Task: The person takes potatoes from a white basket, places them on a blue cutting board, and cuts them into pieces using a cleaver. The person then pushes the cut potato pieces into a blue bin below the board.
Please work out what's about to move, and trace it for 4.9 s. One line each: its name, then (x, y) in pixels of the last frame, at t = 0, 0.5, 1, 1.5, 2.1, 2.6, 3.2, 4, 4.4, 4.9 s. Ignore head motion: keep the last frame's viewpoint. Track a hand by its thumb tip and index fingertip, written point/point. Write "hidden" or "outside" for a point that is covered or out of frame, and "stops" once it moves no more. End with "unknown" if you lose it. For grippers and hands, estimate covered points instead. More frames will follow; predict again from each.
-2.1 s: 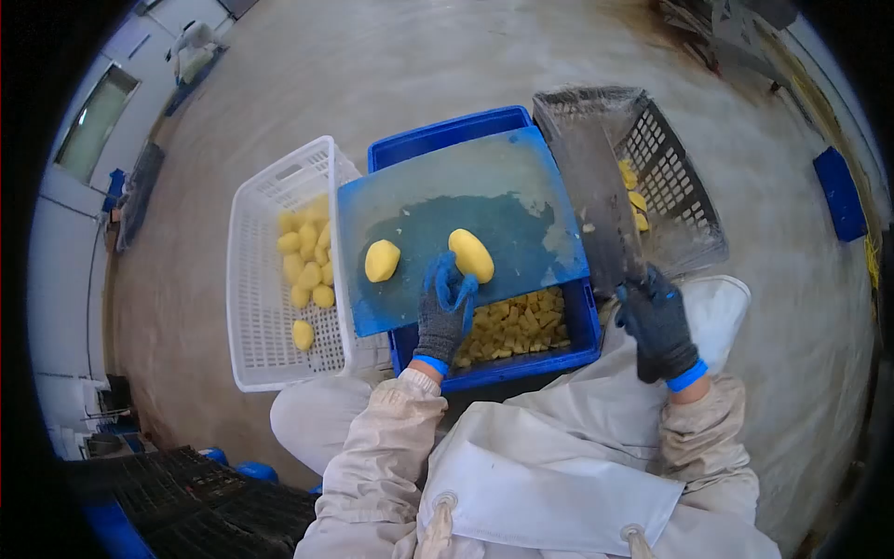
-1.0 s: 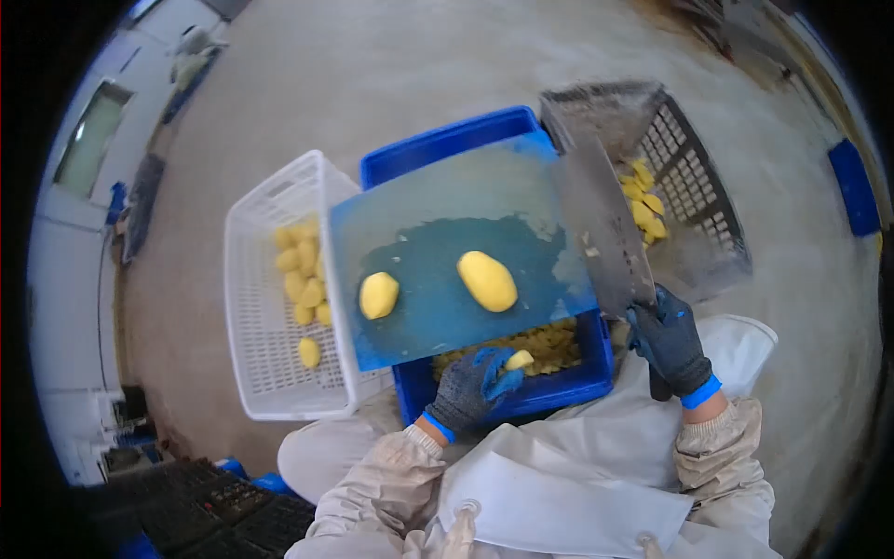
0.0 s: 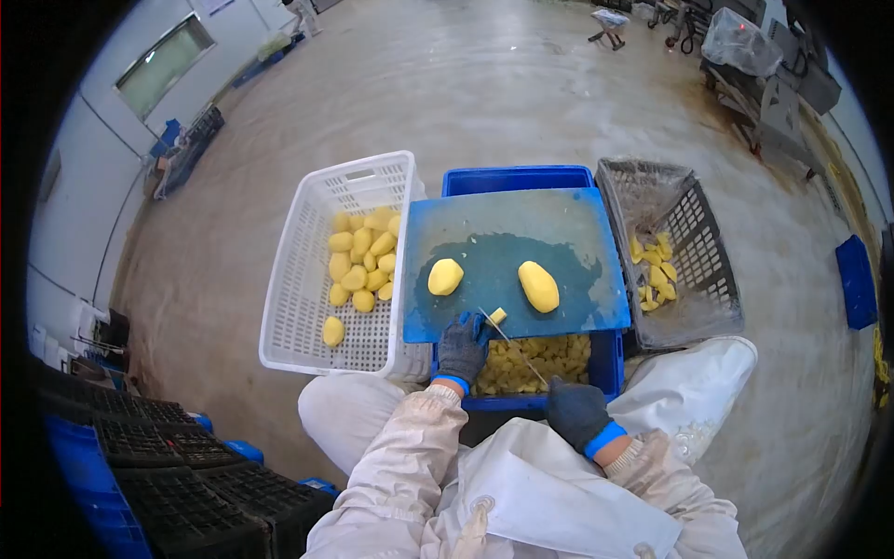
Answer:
steel cleaver: (514, 348) (613, 313) (605, 310) (625, 303) (555, 315) (536, 317) (530, 314) (535, 305) (530, 300) (566, 241)
large peeled potato: (538, 286) (538, 286) (542, 289) (542, 293) (517, 304) (504, 308) (508, 307) (511, 304) (510, 303) (541, 243)
small potato chunk: (496, 317) (521, 346) hidden hidden hidden hidden hidden hidden hidden hidden
left hand: (487, 333)/(482, 321) (522, 351)/(529, 325) (551, 310)/(532, 262) (544, 312)/(543, 272) (515, 310)/(496, 286) (505, 314)/(487, 285) (509, 314)/(493, 283) (511, 313)/(494, 282) (510, 315)/(495, 284) (493, 296)/(479, 276)
right hand: (550, 395)/(558, 395) (617, 372)/(620, 367) (614, 368)/(618, 365) (628, 357)/(628, 353) (572, 368)/(576, 365) (557, 373)/(562, 368) (550, 373)/(557, 369) (554, 360)/(558, 357) (548, 352)/(551, 348) (580, 318)/(587, 315)

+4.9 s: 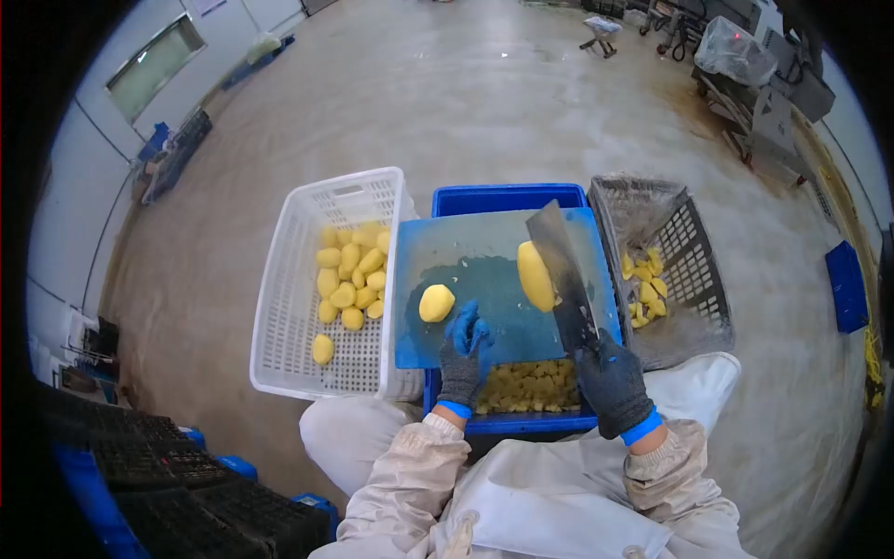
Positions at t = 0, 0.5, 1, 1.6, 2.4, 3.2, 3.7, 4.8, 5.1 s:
steel cleaver: (562, 274) (529, 296) (473, 316) (509, 337) (490, 341) (553, 342) (524, 331) (592, 327) (599, 324)
large peeled potato: (536, 275) (514, 296) (469, 340) (487, 335) (492, 333) (509, 327) (502, 327) (511, 316) (518, 346)
left hand: (486, 326)/(472, 305) (478, 334)/(468, 318) (469, 336)/(453, 318) (481, 346)/(468, 329) (479, 345)/(468, 327) (513, 348)/(499, 309) (496, 344)/(479, 324) (518, 325)/(505, 292) (525, 357)/(518, 328)
right hand: (574, 353)/(581, 348) (549, 358)/(553, 357) (497, 368)/(501, 364) (533, 391)/(541, 387) (513, 400)/(522, 393) (577, 396)/(581, 389) (554, 380)/(559, 374) (596, 389)/(596, 381) (599, 384)/(597, 378)

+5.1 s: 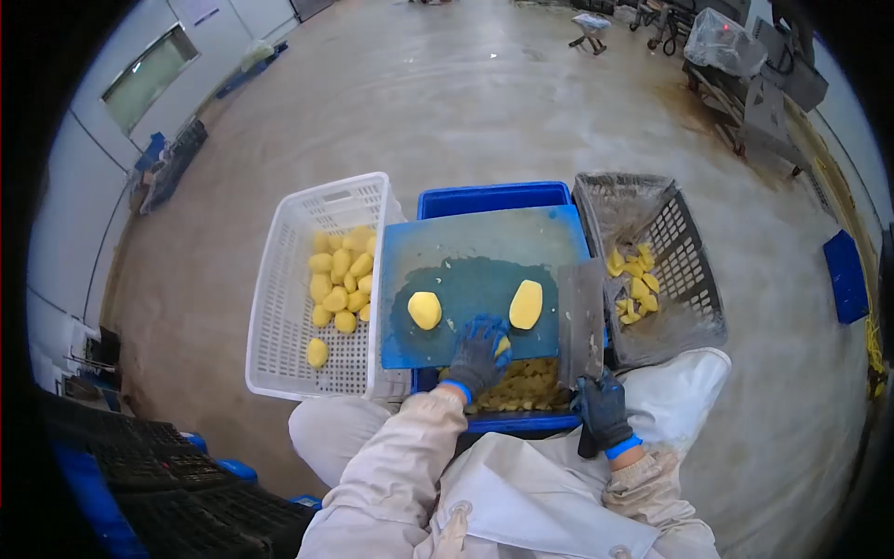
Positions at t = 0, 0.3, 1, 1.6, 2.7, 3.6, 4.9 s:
steel cleaver: (581, 321) (591, 313) (534, 333) (517, 338) (488, 328) (537, 345) (607, 317)
long potato half: (525, 305) (527, 301) (477, 338) (494, 327) (495, 328) (511, 328) (518, 339)
left hand: (508, 355)/(500, 327) (543, 345)/(538, 314) (475, 327)/(477, 308) (488, 342)/(473, 308) (480, 337)/(467, 318) (504, 346)/(491, 315) (545, 368)/(539, 328)
right hand: (582, 381)/(581, 375) (586, 372)/(586, 365) (557, 390)/(560, 383) (542, 389)/(548, 386) (516, 380)/(525, 377) (554, 398)/(561, 395) (605, 375)/(605, 369)

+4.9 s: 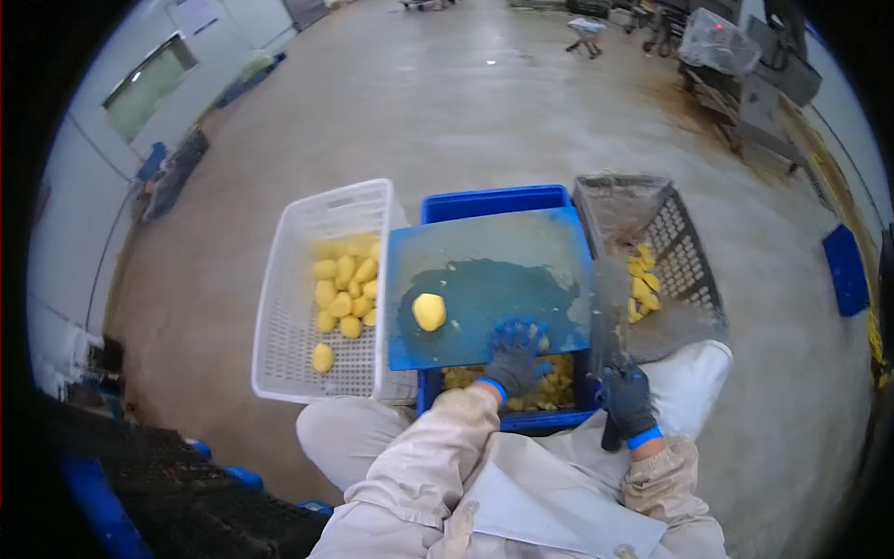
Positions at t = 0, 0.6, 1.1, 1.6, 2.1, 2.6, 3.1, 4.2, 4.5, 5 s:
steel cleaver: (609, 314) (577, 314) (522, 335) (525, 338) (506, 308) (515, 325) (505, 329) (491, 303) (496, 309) (570, 297)
small peeled potato: (429, 312) (486, 330) (499, 333) (501, 332) (503, 329) (502, 331) (497, 333) (497, 331) (491, 326) (483, 326)
left hand: (549, 366)/(543, 327) (492, 332)/(475, 305) (495, 333)/(488, 311) (497, 330)/(488, 311) (501, 331)/(490, 312) (493, 329)/(489, 315) (492, 328)/(484, 314) (493, 327)/(486, 315) (491, 327)/(484, 313) (475, 323)/(466, 304)
right hand: (608, 371)/(608, 365) (584, 374)/(585, 361) (542, 392)/(549, 387) (546, 395)/(554, 389) (526, 368)/(535, 368) (537, 381)/(548, 376) (529, 387)/(538, 381) (512, 359)/(519, 355) (511, 370)/(518, 358) (575, 370)/(575, 351)

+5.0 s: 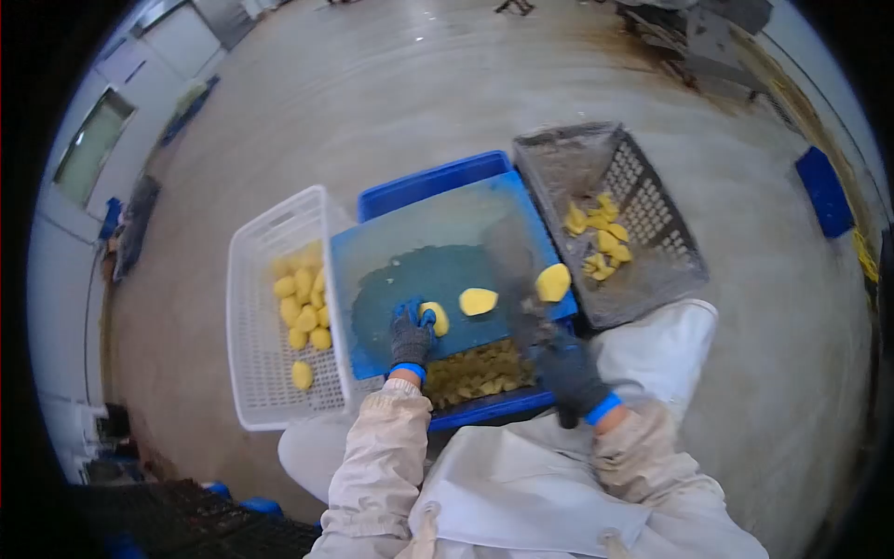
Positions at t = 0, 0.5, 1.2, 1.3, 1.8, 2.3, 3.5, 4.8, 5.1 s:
steel cleaver: (515, 275) (571, 260) (626, 243) (617, 244) (580, 252) (558, 254) (513, 274) (429, 319) (427, 318)
small peeled potato: (434, 319) (431, 317) (426, 315) (426, 315) (450, 354) hidden hidden hidden hidden
rounded potato half: (553, 282) (553, 282) (462, 288) (406, 304) (384, 321) (386, 330) (431, 326) (419, 330) (419, 329)
left hand: (429, 316)/(416, 298) (477, 319)/(459, 283) (483, 293)/(457, 265) (425, 301)/(392, 283) (458, 364)/(458, 324) (377, 333)/(401, 315) (430, 348)/(426, 307) (424, 344)/(397, 320) (422, 344)/(394, 322)
right hand: (534, 353)/(531, 332) (570, 329)/(570, 322) (608, 308)/(609, 304) (601, 311)/(601, 305) (573, 319)/(573, 314) (558, 323)/(558, 319) (535, 341)/(533, 330) (483, 349)/(493, 343) (482, 346)/(493, 345)

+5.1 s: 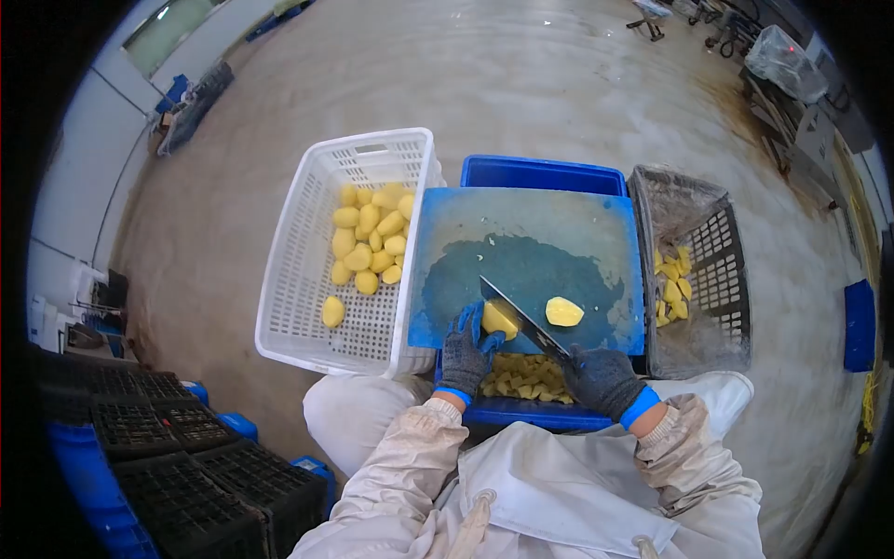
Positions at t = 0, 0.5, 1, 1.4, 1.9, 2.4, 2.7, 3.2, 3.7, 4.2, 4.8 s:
steel cleaver: (522, 316) (522, 323) (520, 329) (508, 333) (596, 323) (610, 309) (609, 309) (612, 305) (607, 305) stops
thin potato wedge: hidden (529, 302) (529, 302) (529, 302) (529, 302) (529, 302) (529, 302) (524, 307) (502, 292) (519, 315) (516, 315)
left hand: (499, 335)/(478, 304) (499, 340)/(477, 311) (495, 339)/(479, 313) (494, 339)/(477, 318) (523, 343)/(497, 295) (524, 331)/(516, 307) (523, 322)/(513, 292) (537, 296)/(529, 282) (505, 299)/(508, 292) (513, 311)/(517, 302) (517, 314)/(519, 302)
right hand: (570, 363)/(576, 364) (563, 377)/(570, 372) (563, 375)/(570, 372) (551, 382)/(557, 374) (610, 388)/(610, 387) (618, 375)/(618, 371) stops

